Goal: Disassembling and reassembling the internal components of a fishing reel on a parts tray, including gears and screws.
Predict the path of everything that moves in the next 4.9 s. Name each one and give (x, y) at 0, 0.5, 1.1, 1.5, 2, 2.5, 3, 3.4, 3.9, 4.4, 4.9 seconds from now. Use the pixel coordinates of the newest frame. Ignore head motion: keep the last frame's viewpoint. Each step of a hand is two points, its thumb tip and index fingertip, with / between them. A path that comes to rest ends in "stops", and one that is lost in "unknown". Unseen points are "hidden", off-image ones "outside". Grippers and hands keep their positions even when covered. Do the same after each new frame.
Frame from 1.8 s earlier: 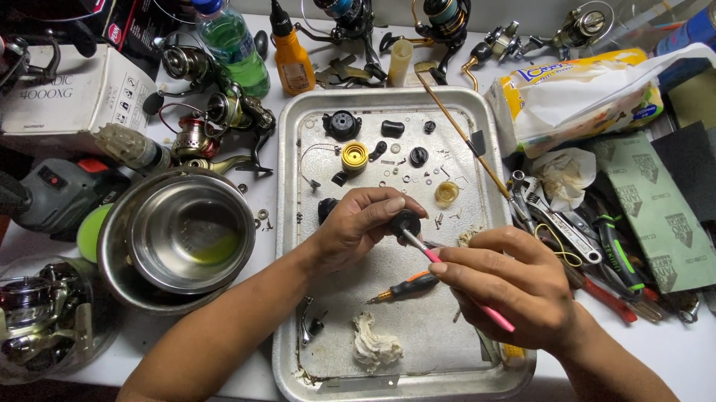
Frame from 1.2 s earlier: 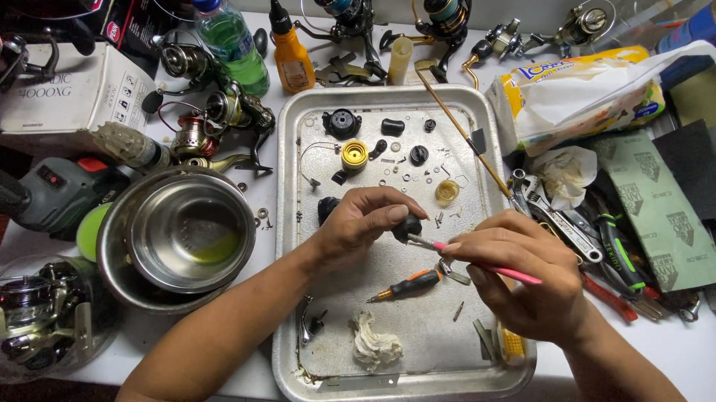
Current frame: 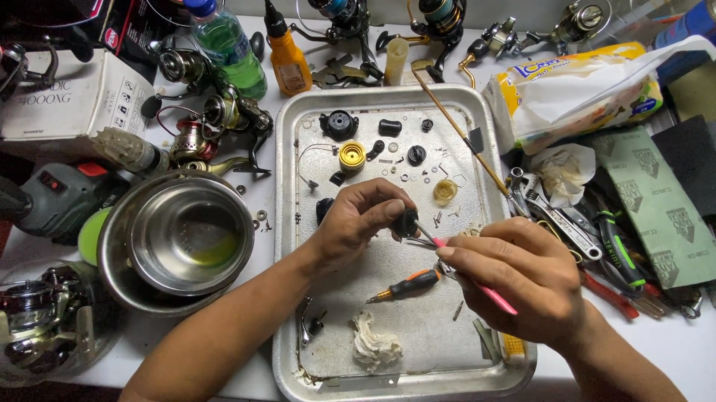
pink-handled brush: (461, 265) (464, 264) (473, 243) (462, 260) (452, 268) (489, 182) (472, 194) (488, 200) (488, 206) (482, 218) (482, 214)
round black clutch housing: (405, 222) (398, 226) (400, 229) (404, 227) (402, 221) (374, 191) (374, 198) (371, 197) (365, 193) (342, 183) (276, 152)
left hand: (402, 207)/(410, 209) (393, 205)/(408, 212) (397, 215)/(409, 211) (407, 221)/(413, 213) (400, 208)/(404, 209) (367, 175)/(373, 175) (364, 178)/(377, 180) (360, 174)/(374, 178) (353, 170)/(368, 174) (326, 160)/(340, 165) (249, 133)/(276, 132)
right hand: (459, 272)/(443, 252) (463, 269)/(444, 254) (475, 252)/(449, 240) (465, 270)/(444, 253) (451, 279)/(435, 257) (498, 201)/(480, 183) (487, 203)/(473, 184) (493, 202)/(487, 194) (485, 205)/(488, 195) (490, 203)/(504, 210) (485, 201)/(495, 199)

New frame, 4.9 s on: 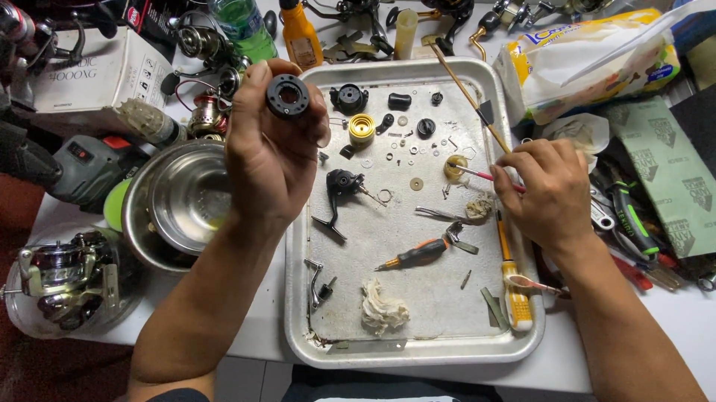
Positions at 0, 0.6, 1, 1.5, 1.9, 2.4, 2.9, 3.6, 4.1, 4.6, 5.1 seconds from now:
round black clutch housing: (288, 97) (340, 127) (378, 162) (379, 151) (369, 153) (340, 195) (344, 214) (301, 140) (340, 155) (353, 166) (330, 158)
worn toothbrush: (554, 291) (554, 291) (554, 291) (554, 291) (554, 291) (558, 302) (552, 293) (550, 287) (552, 312) stops
left hand: (263, 76)/(288, 78) (314, 100)/(341, 104) (363, 135)/(382, 144) (370, 129)/(386, 134) (356, 129)/(380, 126) (324, 172)/(348, 182) (331, 190)/(354, 202) (273, 117)/(308, 118) (320, 135)/(348, 145) (335, 142)/(362, 149) (307, 134)/(338, 140)
right hand: (495, 167)/(505, 164) (497, 170)/(497, 162) (477, 174)/(473, 163) (477, 175)/(469, 165) (544, 159)/(543, 149) (547, 321)/(556, 302) (556, 294)/(563, 279) (548, 295)/(552, 281) (484, 260)/(487, 242) (493, 198)/(489, 178) (486, 205)/(480, 193)

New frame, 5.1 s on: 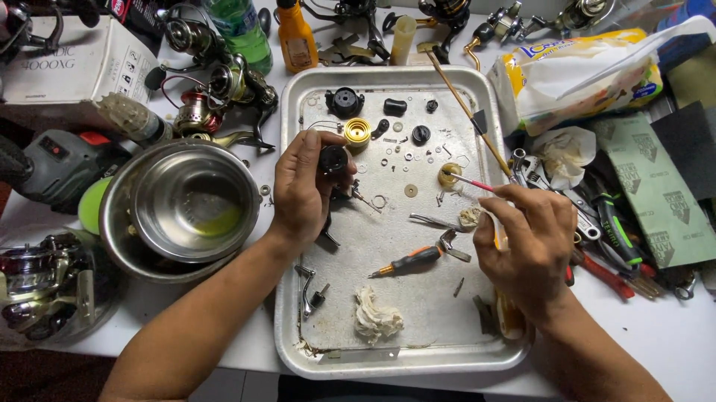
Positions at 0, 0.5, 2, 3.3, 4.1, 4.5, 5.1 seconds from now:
round black clutch housing: (332, 160) (267, 155) (320, 162) (416, 204) (430, 198) (451, 189) (399, 240)
black reel body with shaft: (341, 193) (341, 193) (341, 193) (341, 193) (345, 188) (355, 186) (362, 176)
left hand: (310, 134)/(342, 142) (227, 124)/(273, 122) (294, 134)/(320, 126) (396, 216)/(397, 188) (332, 201)/(354, 179) (359, 198)/(364, 162) (372, 193)/(359, 161)
right hand: (486, 211)/(482, 199) (463, 181)/(469, 174) (372, 174)/(355, 129) (416, 223)/(418, 184) (436, 210)/(430, 176) (451, 211)/(452, 167) (447, 210)/(445, 188)

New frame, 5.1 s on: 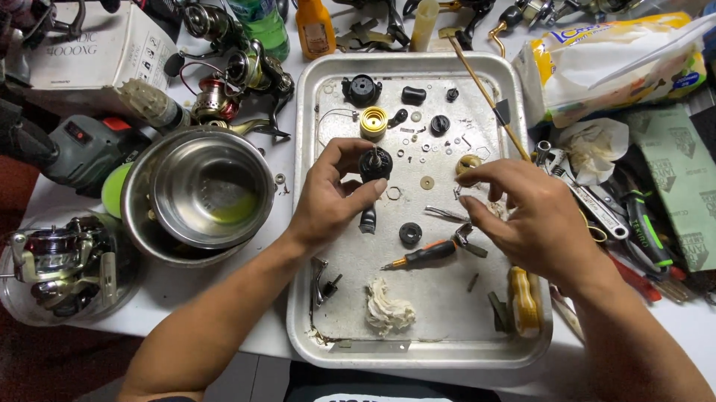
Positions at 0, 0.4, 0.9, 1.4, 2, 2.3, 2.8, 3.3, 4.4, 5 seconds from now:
round black clutch housing: (411, 233) (407, 234) (415, 227) (474, 194) (423, 246) (427, 247) (449, 221) (474, 201) (449, 213) (454, 201)
black reel body with shaft: (375, 168) (374, 167) (379, 176) (396, 201) (405, 208) (410, 209) (392, 195) (372, 186) (378, 204) (383, 215)
left hand: (384, 185)/(372, 152) (384, 185)/(372, 147) (388, 194)/(379, 157) (401, 224)/(406, 185) (401, 221)/(390, 209) (374, 239)/(394, 213) (391, 206)/(381, 190) (377, 204)/(382, 169) (393, 229)/(392, 178) (395, 248)/(399, 198)
right hand: (462, 204)/(460, 181) (420, 251)/(409, 219) (415, 240)/(413, 218) (476, 210)/(467, 178) (425, 261)/(406, 239) (431, 260)/(413, 237) (464, 230)/(441, 208) (490, 179)/(451, 193) (466, 197)/(432, 201) (475, 198)/(445, 184)

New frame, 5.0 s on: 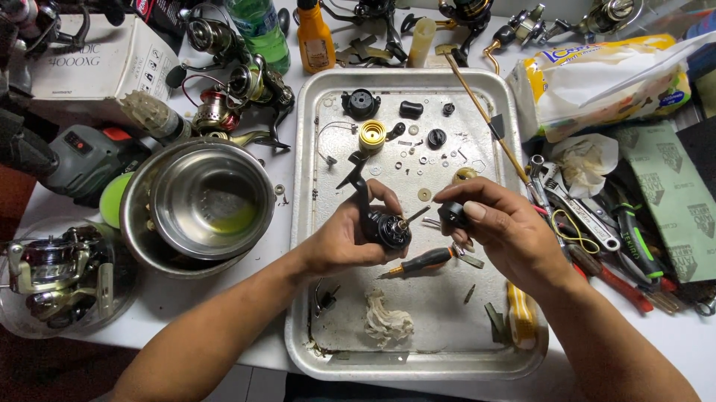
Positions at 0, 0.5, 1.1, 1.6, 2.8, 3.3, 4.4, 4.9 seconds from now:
round black clutch housing: (452, 214) (462, 203) (465, 202) (473, 199) (416, 234) (409, 247) (399, 255) (396, 250)
black reel body with shaft: (383, 227) (375, 210) (385, 219) (395, 223) (391, 225) (390, 234) (381, 237) (378, 232)
left hand: (394, 260)/(398, 211) (386, 238)/(389, 181) (399, 246)/(396, 203) (402, 248)/(408, 209) (402, 256)/(412, 201) (381, 262)/(422, 192) (387, 255)/(420, 194) (385, 243)/(412, 189)
right hand: (472, 211)/(443, 197) (482, 196)/(452, 183) (483, 192)/(454, 180) (495, 197)/(464, 178) (413, 251)/(419, 214) (404, 269)/(416, 228) (398, 280)/(399, 232) (407, 264)/(401, 229)

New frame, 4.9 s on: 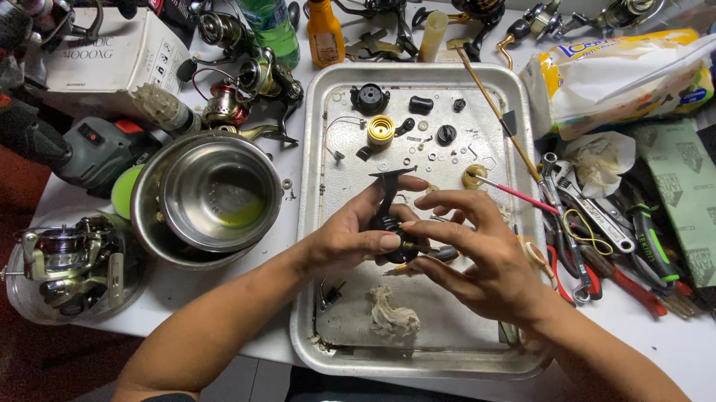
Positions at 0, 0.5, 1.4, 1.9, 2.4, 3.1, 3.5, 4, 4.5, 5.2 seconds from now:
round black clutch housing: (404, 247) (410, 230) (410, 233) (412, 235) (413, 229) (415, 212) (423, 218) (423, 224) (419, 227) (416, 233)
black reel body with shaft: (386, 228) (390, 222) (392, 228) (395, 232) (395, 223) (390, 203) (396, 208) (395, 214) (396, 217) (399, 228)
left hand: (393, 240)/(421, 185) (418, 236)/(423, 189) (420, 254)/(422, 198) (426, 259)/(424, 214) (421, 245)/(421, 209) (406, 204)/(395, 186) (408, 210)/(399, 196) (408, 217)/(396, 202) (405, 218)/(392, 201) (431, 252)/(433, 231)
right hand: (414, 261)/(409, 226) (427, 237)/(425, 229) (427, 242)/(423, 227) (429, 244)/(432, 235) (431, 237)/(432, 231) (411, 231)/(417, 241) (411, 237)/(409, 230) (412, 253)/(413, 220) (423, 250)/(419, 222) (435, 242)/(440, 237)

